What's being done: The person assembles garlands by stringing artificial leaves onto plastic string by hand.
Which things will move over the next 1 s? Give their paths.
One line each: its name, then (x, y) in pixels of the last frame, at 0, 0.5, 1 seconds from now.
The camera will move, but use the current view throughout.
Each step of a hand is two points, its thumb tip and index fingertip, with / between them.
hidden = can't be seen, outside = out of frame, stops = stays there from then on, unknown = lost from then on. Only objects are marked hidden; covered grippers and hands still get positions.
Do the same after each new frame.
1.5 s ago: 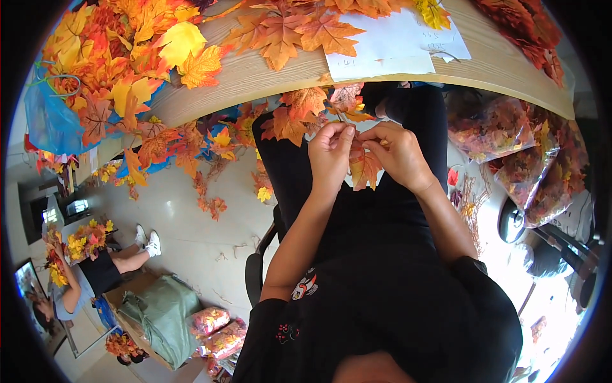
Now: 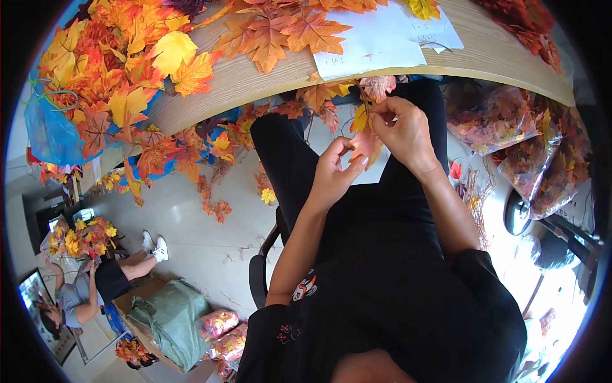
partly assembled leaf garland: (352, 111) (354, 114) (368, 143)
left hand: (365, 157)/(361, 149) (348, 142)/(358, 143) (337, 127)/(348, 127)
right hand: (379, 116)/(381, 115) (367, 121)/(369, 118) unknown

